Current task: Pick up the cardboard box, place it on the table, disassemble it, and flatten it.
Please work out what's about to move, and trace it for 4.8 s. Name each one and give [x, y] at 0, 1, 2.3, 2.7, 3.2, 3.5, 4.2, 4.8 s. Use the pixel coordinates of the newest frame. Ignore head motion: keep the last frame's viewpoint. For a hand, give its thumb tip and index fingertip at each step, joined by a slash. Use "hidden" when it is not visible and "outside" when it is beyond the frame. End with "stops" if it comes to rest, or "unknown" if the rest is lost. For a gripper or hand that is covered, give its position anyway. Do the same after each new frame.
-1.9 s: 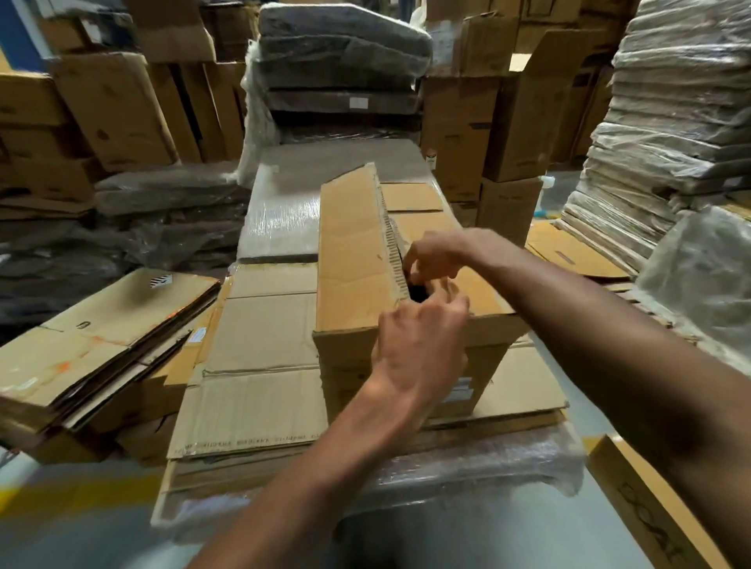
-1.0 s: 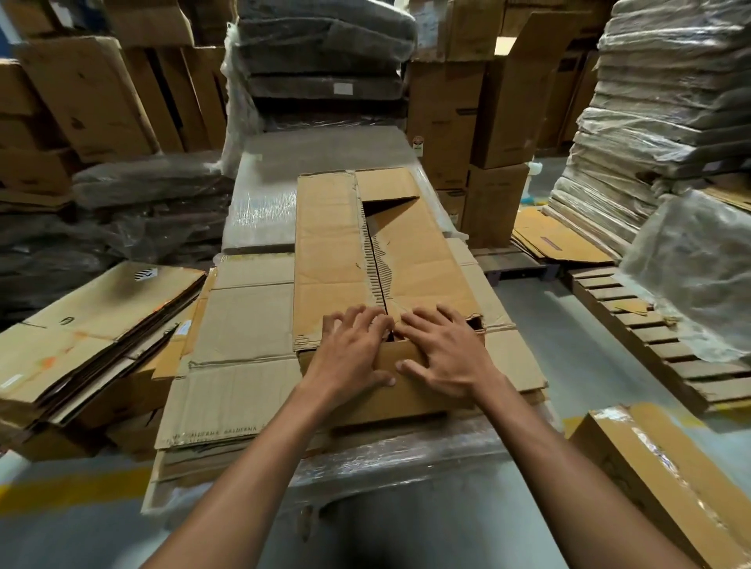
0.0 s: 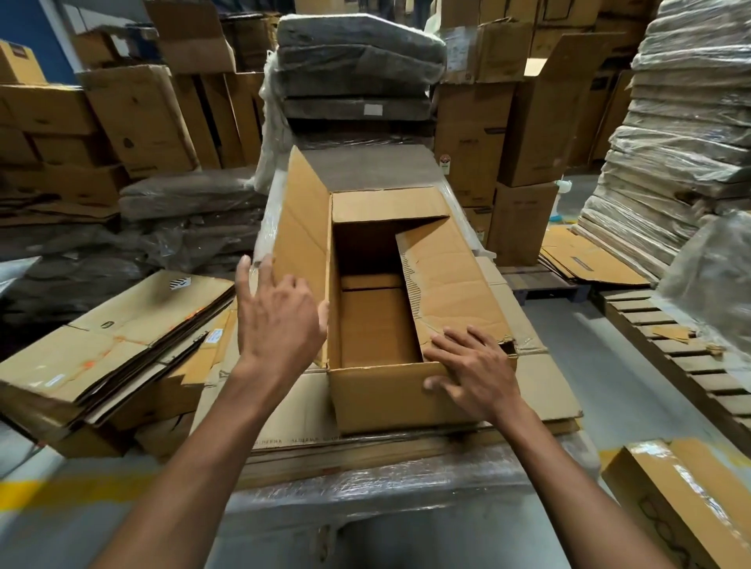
brown boAt cardboard box with torn flaps: [405, 307] [395, 325] [419, 316] [418, 318] [417, 325] [420, 327] [421, 346] [416, 338]
left hand: [327, 299]/[299, 293] [336, 355]/[329, 354] [389, 374]/[374, 350] [381, 343]/[364, 336] [259, 303]/[239, 304] [282, 321]/[249, 289] [260, 332]/[250, 304] [257, 348]/[239, 316]
right hand: [420, 376]/[426, 357] [312, 331]/[317, 341] [403, 363]/[417, 353] [397, 367]/[412, 355] [396, 370]/[413, 360] [396, 381]/[416, 370] [402, 327]/[403, 322] [389, 247]/[405, 200]

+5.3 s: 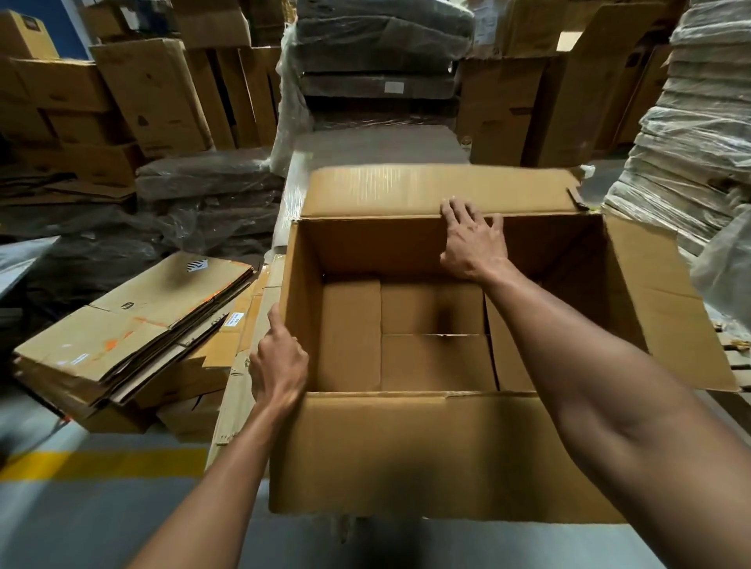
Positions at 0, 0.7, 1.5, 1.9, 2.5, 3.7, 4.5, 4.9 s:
brown boAt cardboard box with torn flaps: [464, 328] [451, 322] [437, 318] [438, 311] [439, 300] [430, 320] [419, 315] [419, 329]
left hand: [289, 339]/[271, 305] [287, 322]/[274, 291] unknown
right hand: [449, 251]/[447, 200] [454, 263]/[443, 216] [653, 357]/[647, 352] unknown

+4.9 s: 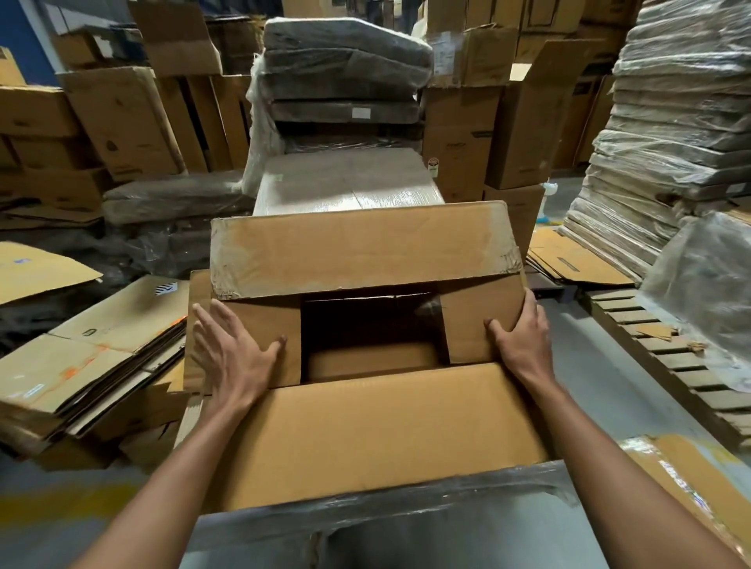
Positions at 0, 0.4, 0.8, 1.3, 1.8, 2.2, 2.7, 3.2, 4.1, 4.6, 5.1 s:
brown boAt cardboard box with torn flaps: [370, 340] [369, 343] [370, 321] [368, 334] [369, 322] [367, 311] [390, 293] [389, 295] [376, 303] [394, 298] [406, 305]
left hand: [287, 336]/[212, 303] [313, 352]/[229, 311] [309, 367]/[231, 323] [309, 367]/[231, 330] [310, 358]/[247, 304] [311, 341]/[249, 287] [290, 277]/[264, 256] [282, 247]/[288, 264] [257, 275]/[265, 276] [257, 266]/[271, 272] [282, 252]/[289, 261]
right hand: [488, 319]/[528, 290] [378, 332]/[384, 303] [354, 229]/[377, 176] [388, 227]/[369, 213] [388, 237]/[370, 196] [421, 330]/[425, 330] [524, 286]/[535, 263] [562, 290]/[565, 280] [468, 304]/[486, 306] [567, 251]/[579, 218] [610, 279]/[628, 283]

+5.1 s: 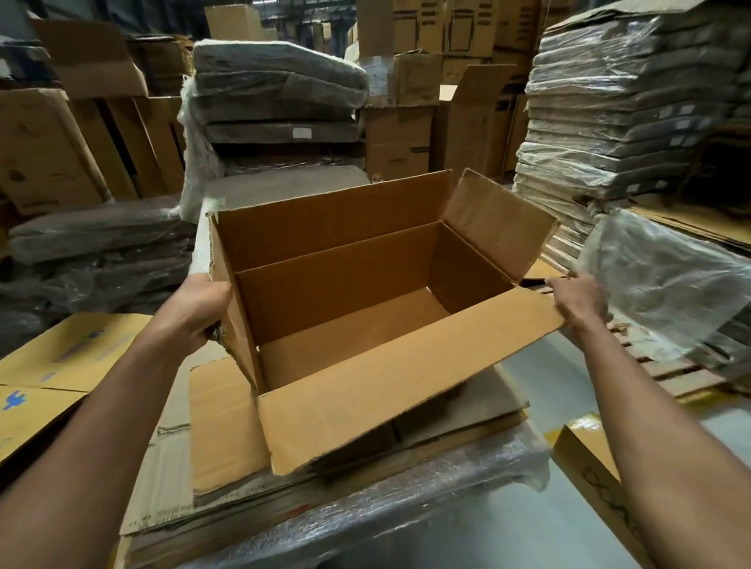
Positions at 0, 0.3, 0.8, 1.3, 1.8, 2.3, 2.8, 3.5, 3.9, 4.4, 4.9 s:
brown boAt cardboard box with torn flaps: [370, 323] [390, 315] [385, 327] [368, 312] [373, 337] [372, 284] [402, 312] [362, 347] [328, 356] [329, 368] [329, 373]
left hand: [238, 283]/[246, 292] [256, 289]/[275, 296] [263, 266]/[271, 264] [309, 236]/[328, 211] [354, 385]/[348, 361] [331, 261]/[325, 257] [291, 292]/[297, 283] [320, 425]/[321, 430] [214, 455]/[208, 462] [277, 464]/[283, 467] [491, 455]/[499, 461]
right hand: [547, 278]/[562, 280] [489, 308]/[485, 315] [478, 257]/[480, 254] [368, 197]/[343, 164] [396, 169]/[390, 178] [441, 337]/[461, 334] [460, 348]/[451, 352] [353, 394]/[365, 394] [391, 405]/[402, 404] [380, 434]/[381, 435] [568, 460]/[558, 450]

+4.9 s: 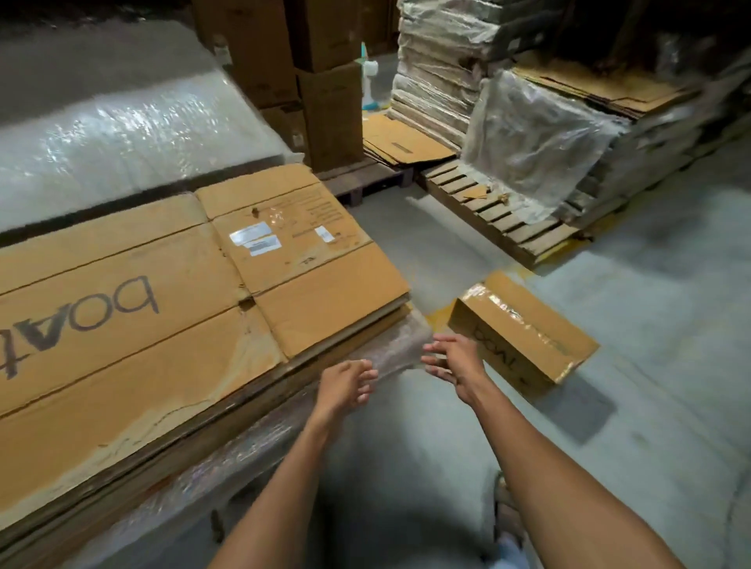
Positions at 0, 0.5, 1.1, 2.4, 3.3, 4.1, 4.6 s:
brown boAt cardboard box with clear tape: [520, 334] [520, 334] [516, 326] [484, 124] [150, 283] [146, 251] [135, 228]
left hand: [364, 367]/[373, 370] [576, 341]/[580, 343] [567, 370]/[550, 373] [484, 130]/[440, 135] [14, 436]/outside [138, 280]/[58, 188] [106, 227]/[14, 132]
right hand: [442, 347]/[432, 339] [617, 327]/[612, 324] [586, 345]/[594, 341] [580, 137]/[605, 144] [239, 324]/[288, 303] [202, 363]/[194, 366] [76, 329]/[144, 322]

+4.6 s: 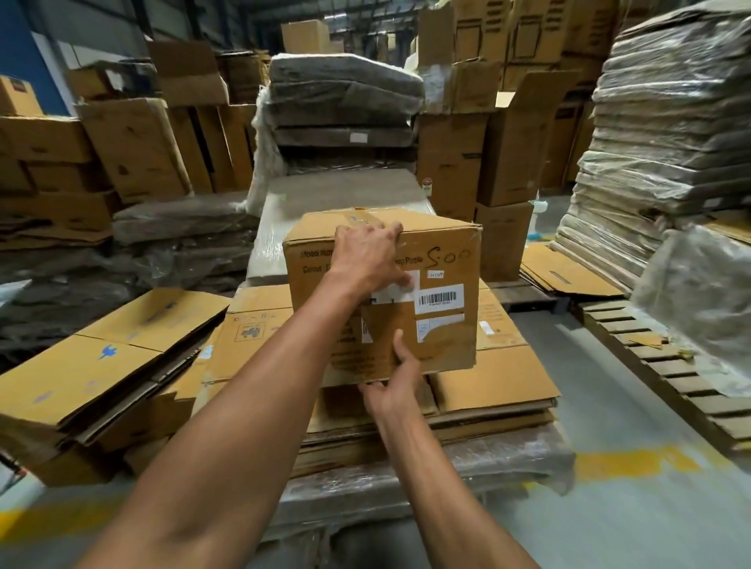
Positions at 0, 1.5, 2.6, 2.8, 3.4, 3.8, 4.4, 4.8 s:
brown boAt cardboard box with clear tape: [385, 287] [362, 315] [350, 315] [351, 314] [364, 319] [365, 307] [363, 322] [360, 316]
left hand: [418, 281]/[397, 234] [373, 419]/[371, 415] [350, 308]/[350, 300] [361, 316]/[353, 303] [381, 310]/[357, 301] [408, 307]/[391, 282] [397, 480]/[399, 363] [371, 395]/[376, 331]
right hand: [391, 323]/[393, 338] [358, 377]/[356, 331] [350, 312]/[352, 301] [354, 304]/[357, 300] [381, 271]/[372, 272] [388, 268]/[380, 272] [394, 371]/[374, 317] [380, 396]/[377, 332]

